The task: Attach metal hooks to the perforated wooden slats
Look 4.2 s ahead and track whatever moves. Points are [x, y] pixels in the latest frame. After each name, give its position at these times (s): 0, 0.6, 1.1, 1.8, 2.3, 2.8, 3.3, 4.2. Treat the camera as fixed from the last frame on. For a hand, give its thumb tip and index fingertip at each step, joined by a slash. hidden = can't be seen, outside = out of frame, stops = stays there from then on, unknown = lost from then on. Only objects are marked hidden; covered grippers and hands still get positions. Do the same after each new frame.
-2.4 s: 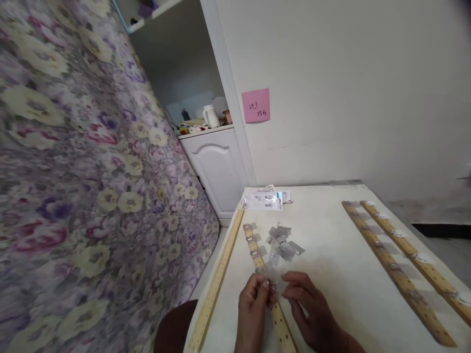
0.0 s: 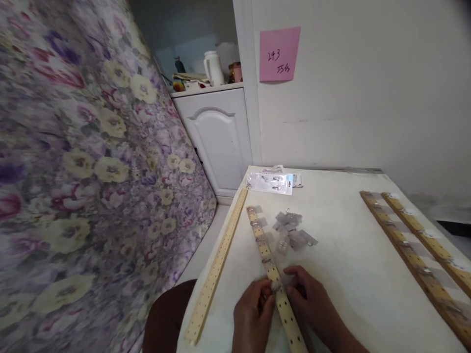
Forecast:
right hand: [291, 288]/[285, 275] [291, 289]/[286, 277] [291, 289]/[286, 277] [291, 289]/[287, 278] [290, 290]/[285, 276] [283, 283]/[283, 274] stops

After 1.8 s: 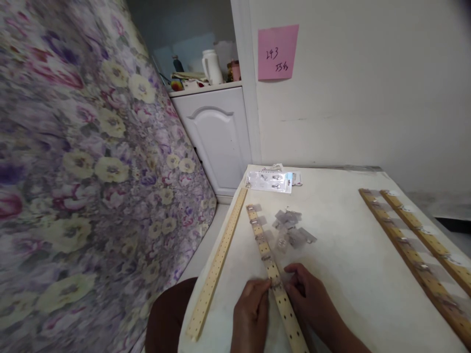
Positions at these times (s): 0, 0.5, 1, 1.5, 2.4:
left hand: [269, 293]/[276, 280] [268, 292]/[277, 281] [268, 291]/[277, 281] [267, 291]/[277, 283] [270, 296]/[270, 287]
right hand: [291, 286]/[286, 275] [290, 286]/[285, 273] [283, 280]/[282, 272] stops

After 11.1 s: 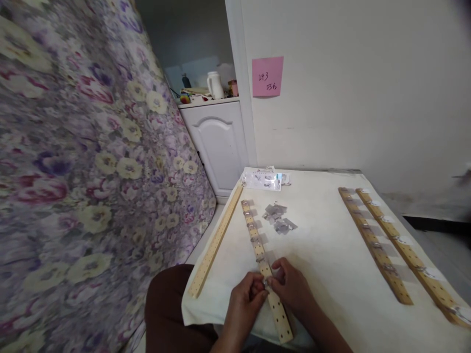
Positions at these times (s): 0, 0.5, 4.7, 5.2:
perforated wooden slat: [261, 258] [260, 258] [254, 237] [254, 237]
metal hook with clear square pad: [268, 281] [268, 281] [260, 253] [260, 253]
left hand: [266, 292]/[266, 283] [264, 294]/[263, 279] [242, 258]/[246, 260] [242, 260]/[246, 263]

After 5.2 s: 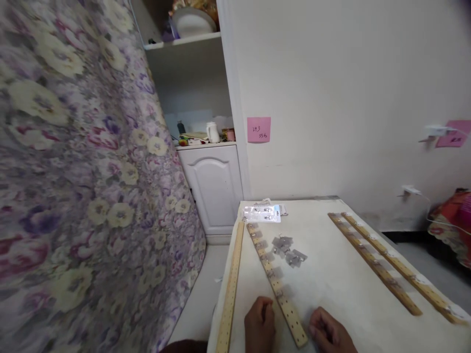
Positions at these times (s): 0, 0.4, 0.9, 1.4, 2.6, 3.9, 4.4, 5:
metal hook with clear square pad: [300, 256] [300, 256] [298, 254] [301, 254] [306, 329] [299, 315] stops
left hand: [271, 304]/[275, 307] [272, 304]/[276, 310] [274, 300]/[277, 306] [276, 300]/[278, 304] [303, 318]/[304, 336] [295, 311]/[292, 325] stops

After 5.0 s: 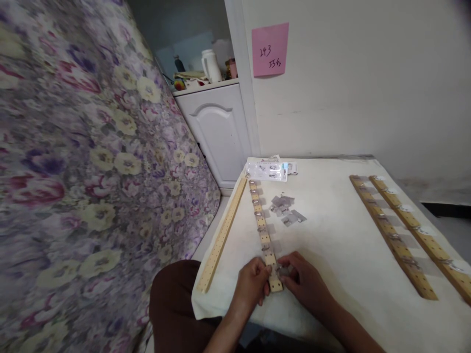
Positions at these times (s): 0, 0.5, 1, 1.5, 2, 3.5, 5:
left hand: [271, 265]/[265, 275] [271, 266]/[266, 276] [268, 273]/[266, 273] [270, 276]/[269, 266] [271, 277]/[269, 269] [272, 275]/[269, 270] [263, 287]/[263, 285]
right hand: [286, 278]/[280, 267] [286, 278]/[279, 268] [285, 278]/[279, 267] [287, 278]/[281, 265] [287, 273]/[279, 270] [282, 274]/[274, 269] [271, 290]/[280, 288]

